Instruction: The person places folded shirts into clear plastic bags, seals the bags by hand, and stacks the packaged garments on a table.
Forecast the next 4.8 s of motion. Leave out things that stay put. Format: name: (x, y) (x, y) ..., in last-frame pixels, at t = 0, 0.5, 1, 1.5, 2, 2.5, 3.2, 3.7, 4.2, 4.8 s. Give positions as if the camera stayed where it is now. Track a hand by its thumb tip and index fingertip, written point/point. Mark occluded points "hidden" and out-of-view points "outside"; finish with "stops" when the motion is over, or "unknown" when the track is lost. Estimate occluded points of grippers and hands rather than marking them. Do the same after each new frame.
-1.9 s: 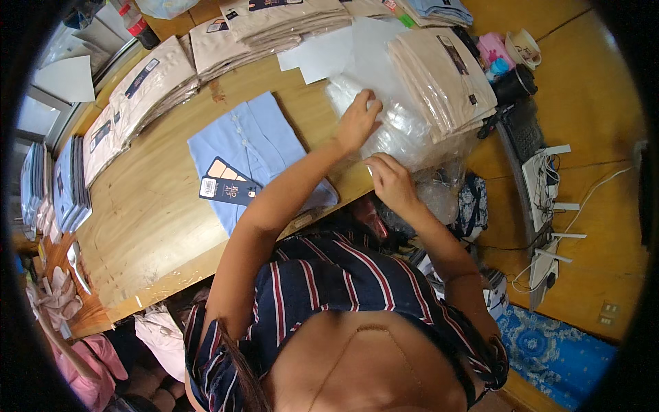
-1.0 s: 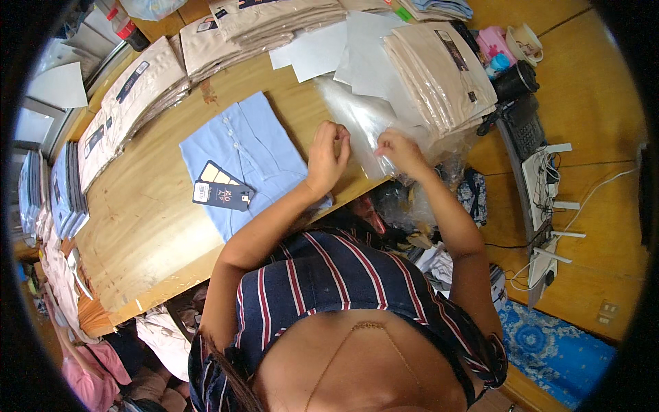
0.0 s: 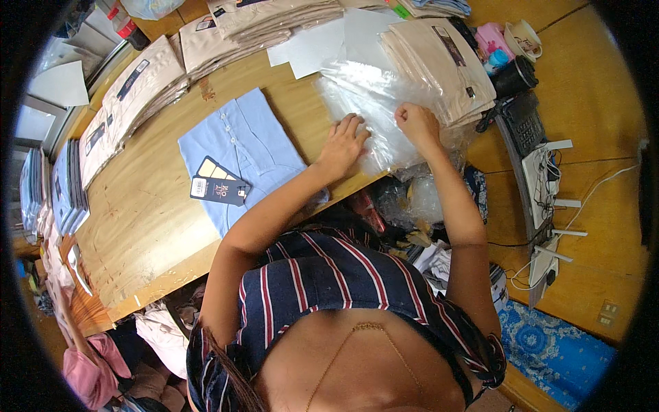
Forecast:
clear plastic bag: (376, 113) (392, 76) (308, 21) (115, 98) (77, 171) (105, 179) (200, 196) (171, 200) (187, 199) (176, 88)
left hand: (366, 149)/(371, 127) (386, 151)/(391, 127) (229, 44)/(234, 35) (93, 107)/(101, 96) (69, 195)/(72, 184) (84, 234)/(76, 212) (178, 258)/(160, 244) (148, 231)/(152, 229) (146, 249)/(135, 257) (136, 56)/(139, 45)
right hand: (396, 115)/(399, 116) (456, 35)/(457, 33) outside (180, 98)/(190, 67) (140, 127)/(142, 126) (145, 86)/(146, 90) (251, 127)/(242, 117) (193, 150)/(184, 132) (210, 83)/(212, 82) (211, 2)/outside

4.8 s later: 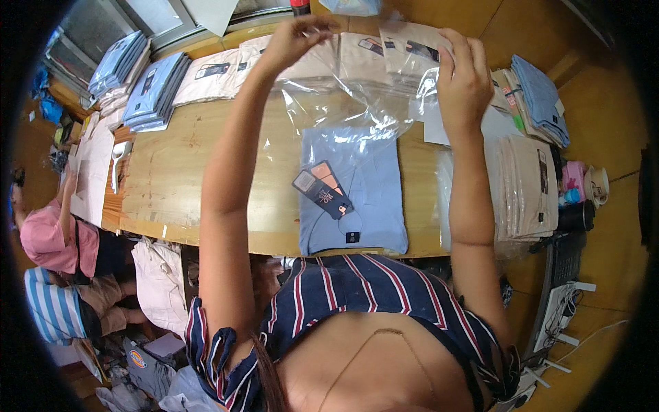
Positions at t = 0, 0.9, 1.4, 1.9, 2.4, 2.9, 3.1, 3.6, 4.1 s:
clear plastic bag: (355, 93) (336, 84) (348, 104) (346, 107) (349, 116) (353, 118) (350, 125) (351, 136) (350, 141)
left hand: (329, 36)/(334, 29) (263, 83)/(264, 83) (301, 124)/(300, 122) (303, 139)/(301, 138) (302, 147)/(302, 143) (304, 150)/(303, 151) (298, 163)/(299, 165) (310, 195)/(305, 183) (301, 191)/(296, 190)
right hand: (431, 52)/(431, 39) (418, 89)/(413, 80) (396, 124)/(395, 121) (400, 141)/(399, 137) (400, 140)/(402, 139) (400, 166)/(402, 162) (398, 180)/(401, 177) (398, 185)/(398, 180) (399, 199)/(400, 197)

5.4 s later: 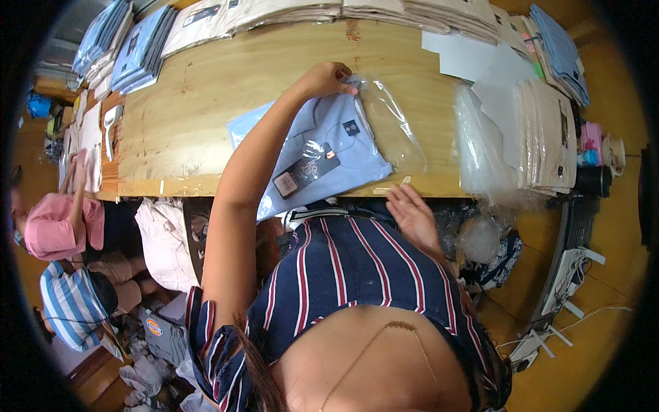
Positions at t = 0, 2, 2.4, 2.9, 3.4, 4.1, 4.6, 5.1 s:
folded light blue shirt with dark tags: (312, 149) (319, 145) (359, 81) (378, 107) (379, 111) (378, 107) (377, 95) (380, 93)
clear plastic bag: (332, 144) (341, 144) (371, 73) (374, 120) (378, 115) (378, 108) (377, 95) (379, 93)
left hand: (350, 90)/(348, 74) (354, 94)/(352, 85) outside (311, 160)/(322, 146) (313, 122)/(311, 123) (320, 79)/(316, 88) (325, 87)/(313, 85) (344, 117)/(332, 87)
right hand: (407, 196)/(407, 180) (417, 202)/(411, 197) (449, 93)/(453, 75) (418, 184)/(414, 170) (433, 156)/(427, 156) (444, 106)/(437, 111) (430, 103)/(438, 101) (411, 127)/(428, 101)

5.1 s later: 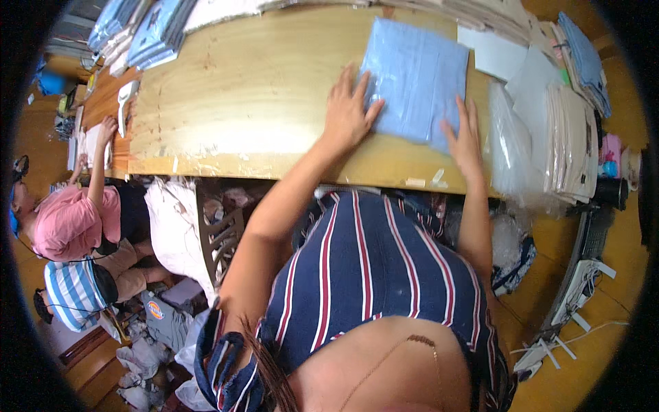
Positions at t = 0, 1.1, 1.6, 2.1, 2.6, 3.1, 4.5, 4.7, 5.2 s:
folded light blue shirt with dark tags: (414, 82) (385, 109) (386, 104) (372, 117) (592, 113) (583, 131) (582, 125) stops
clear plastic bag: (414, 82) (385, 109) (386, 104) (372, 117) (592, 113) (583, 131) (582, 125) stops
left hand: (376, 104)/(366, 72) (401, 79)/(380, 51) (406, 85)/(399, 62) (327, 56)/(321, 52) outside (550, 67)/(553, 64) (567, 56)/(556, 49) (573, 54)/(562, 47) (581, 42)/(577, 38)
right hand: (444, 120)/(462, 95) (420, 70)/(429, 45) (410, 74)/(419, 56) (393, 56)/(404, 52) (621, 179)/(622, 168) (584, 163)/(571, 175) (597, 84)/(595, 88) (601, 80)/(596, 85) (605, 74)/(600, 73)

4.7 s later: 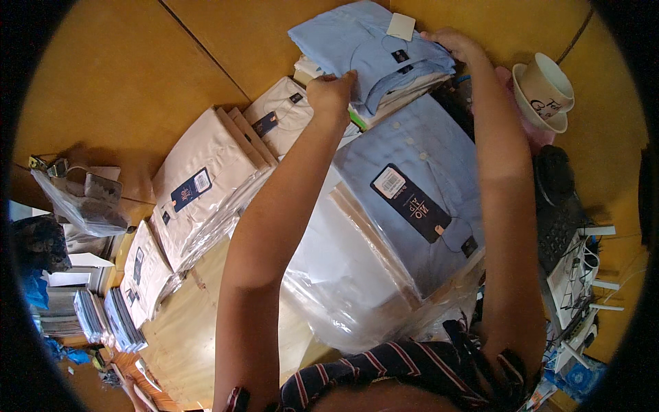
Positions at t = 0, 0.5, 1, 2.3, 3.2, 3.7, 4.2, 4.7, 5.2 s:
folded light blue shirt with dark tags: (414, 191) (414, 191) (414, 191) (414, 191) (414, 191) (414, 191) (437, 200) (399, 262) (397, 253)
clear plastic bag: (414, 191) (414, 191) (414, 191) (414, 191) (414, 191) (414, 191) (437, 200) (399, 262) (397, 253)
folded light blue shirt with white tag: (366, 49) (366, 34) (150, 152) (234, 329) (233, 334) (219, 328) stops
stack of bagged beige shirts: (376, 235) (376, 235) (376, 235) (376, 235) (376, 235) (376, 235) (399, 237) (381, 293) (379, 278)
left hand: (353, 74)/(339, 81) (339, 49)/(335, 44) (71, 279)/(66, 252) (238, 377)/(232, 374) (257, 389)/(251, 387) (288, 184)/(277, 156) (400, 166)/(379, 130) (342, 267)/(319, 224) (339, 211)/(332, 195)
right hand: (417, 35)/(421, 44) (415, 14)/(411, 21) (107, 51)/(112, 57) (250, 375)/(241, 372) (267, 385)/(256, 380) (495, 279)/(508, 259) (467, 250)/(489, 230) (432, 318)/(461, 278) (448, 314)/(474, 278)

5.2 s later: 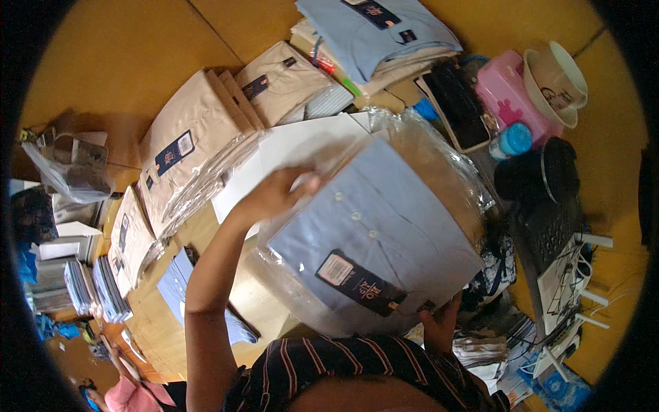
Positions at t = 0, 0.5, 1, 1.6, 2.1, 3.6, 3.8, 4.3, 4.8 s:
folded light blue shirt with dark tags: (376, 239) (392, 243) (404, 239) (412, 231) (422, 222) (426, 227) (417, 227) (431, 226) (427, 232)
clear plastic bag: (376, 239) (392, 243) (404, 239) (412, 231) (422, 222) (426, 227) (417, 227) (431, 226) (427, 232)
stack of bagged beige shirts: (355, 263) (336, 261) (338, 272) (350, 268) (373, 259) (371, 255) (360, 253) (361, 252) (351, 248)
white paper sheets: (283, 160) (267, 181) (286, 194) (273, 176) (268, 174) (279, 124) (272, 158) (273, 158) (267, 147)
left hand: (316, 188)/(312, 169) (342, 177)/(348, 158) (286, 144)/(310, 134) (269, 223)/(265, 194) (257, 198)/(280, 190) (243, 132)/(253, 110) (298, 180)/(297, 156) (326, 175)/(321, 152) (320, 145)/(315, 130)
right hand: (422, 313)/(456, 278) (436, 314)/(467, 285) (442, 314)/(467, 286) (451, 302)/(472, 278) (457, 294)/(470, 270) (453, 293)/(482, 271) (447, 294)/(477, 272) (450, 294)/(474, 273) (447, 300)/(471, 278)

